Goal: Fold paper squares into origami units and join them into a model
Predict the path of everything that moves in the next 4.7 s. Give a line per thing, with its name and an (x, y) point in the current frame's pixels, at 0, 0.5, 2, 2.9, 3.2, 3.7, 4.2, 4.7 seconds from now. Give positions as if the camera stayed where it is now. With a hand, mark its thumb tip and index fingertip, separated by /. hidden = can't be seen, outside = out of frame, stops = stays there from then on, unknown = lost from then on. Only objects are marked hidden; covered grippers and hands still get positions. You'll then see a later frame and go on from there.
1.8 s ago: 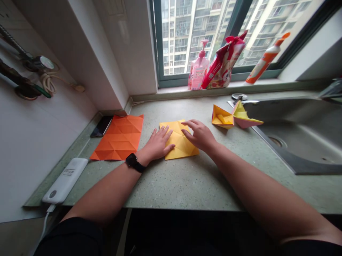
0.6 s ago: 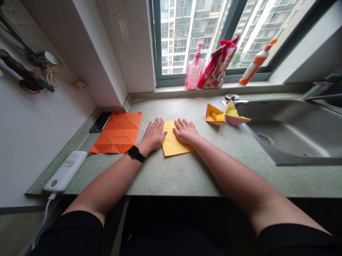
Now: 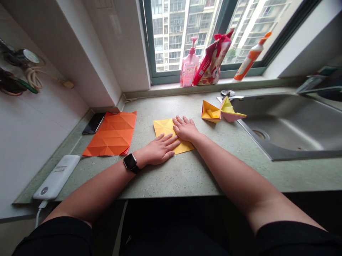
yellow paper sheet: (173, 136) (172, 137) (157, 130) (161, 132) (160, 132) (161, 131) stops
left hand: (175, 154)/(180, 143) (169, 150)/(173, 146) (166, 143)/(160, 141) (165, 144)/(164, 144) (165, 145)/(168, 140) (166, 145)/(168, 139) (166, 145)/(169, 143) (166, 145)/(170, 145)
right hand: (174, 127)/(173, 120) (175, 126)/(173, 119) (171, 139)/(168, 141) (177, 131)/(171, 125) (175, 130)/(170, 125) (169, 138)/(168, 124) (172, 136)/(178, 117) (181, 126)/(185, 115)

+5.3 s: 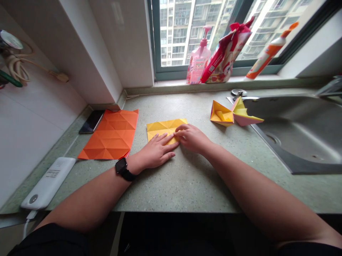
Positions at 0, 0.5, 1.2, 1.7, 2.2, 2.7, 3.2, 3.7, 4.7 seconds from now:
left hand: (174, 155)/(181, 146) (167, 153)/(166, 154) (167, 157)/(172, 151) (168, 155)/(172, 151) (158, 148)/(165, 144) (155, 140)/(158, 136) (160, 138)/(159, 135) (164, 145)/(167, 144) (170, 157)/(175, 157)
right hand: (177, 137)/(172, 140) (176, 139)/(173, 139) (176, 138)/(178, 127) (186, 123)/(182, 120) (174, 138)/(171, 138) (175, 142)/(173, 142) (174, 144)/(171, 143) (175, 142)/(174, 143) (170, 145)/(170, 141)

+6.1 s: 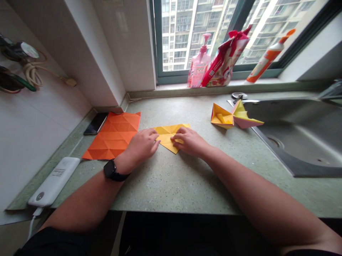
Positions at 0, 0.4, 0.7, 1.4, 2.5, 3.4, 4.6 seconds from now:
yellow paper sheet: (168, 137) (168, 136) (168, 136) (168, 135) (170, 143) (168, 143) (171, 146)
left hand: (157, 141)/(157, 140) (169, 158)/(169, 158) (171, 163)/(174, 159) (173, 162)/(177, 158) (162, 146)/(161, 144) (165, 149)/(164, 151) (161, 144)/(165, 137)
right hand: (173, 145)/(171, 142) (174, 143)/(171, 142) (173, 144)/(170, 143) (174, 139)/(171, 140) (174, 141)/(173, 142) (173, 149)/(172, 150) (178, 141)/(172, 138)

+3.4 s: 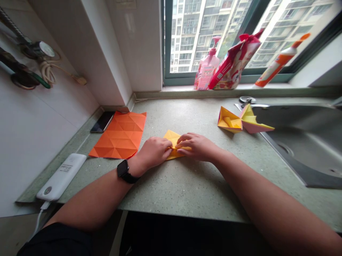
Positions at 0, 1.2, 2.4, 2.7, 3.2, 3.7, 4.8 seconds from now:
yellow paper sheet: (174, 144) (176, 148) (181, 147) stops
left hand: (171, 150)/(169, 152) (166, 145)/(170, 139) (169, 153)/(176, 154) (167, 153)/(176, 153) (169, 153)/(177, 155) (177, 156)/(179, 155) (173, 162)/(174, 153)
right hand: (179, 151)/(177, 152) (184, 143)/(178, 140) (185, 150)/(183, 131) (193, 149)/(189, 132) (193, 142)/(190, 129) (182, 145)/(180, 148) (188, 148)/(186, 136)

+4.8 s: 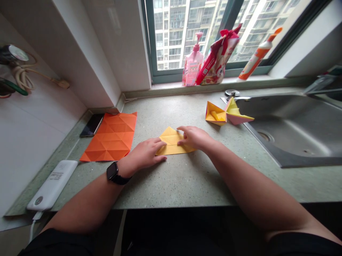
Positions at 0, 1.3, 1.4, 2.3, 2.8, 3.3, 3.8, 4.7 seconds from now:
yellow paper sheet: (172, 142) (161, 137) (160, 131) (167, 141) stops
left hand: (165, 158)/(165, 150) (143, 126)/(144, 120) (144, 125)/(141, 113) (164, 146)/(164, 143) (167, 154)/(163, 146) (160, 149)/(164, 141) (158, 143)/(165, 133) (161, 147)/(169, 149)
right hand: (179, 143)/(177, 132) (174, 135)/(168, 129) (173, 133)/(168, 125) (179, 133)/(175, 132) (173, 146)/(171, 148) (174, 146)/(172, 149) (174, 142)/(167, 136) (170, 145)/(170, 142)

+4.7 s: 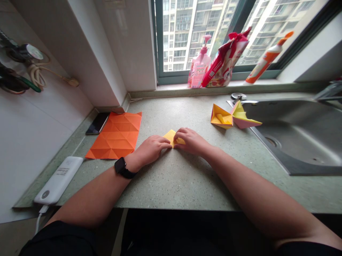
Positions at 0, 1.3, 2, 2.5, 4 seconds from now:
left hand: (165, 147)/(174, 150) (166, 150)/(173, 151) (163, 150)/(163, 152) (160, 138)/(162, 137) (167, 148)/(171, 147)
right hand: (174, 146)/(174, 143) (192, 124)/(188, 123) (178, 144)/(176, 147) (179, 145)/(175, 146) (179, 136)/(177, 138)

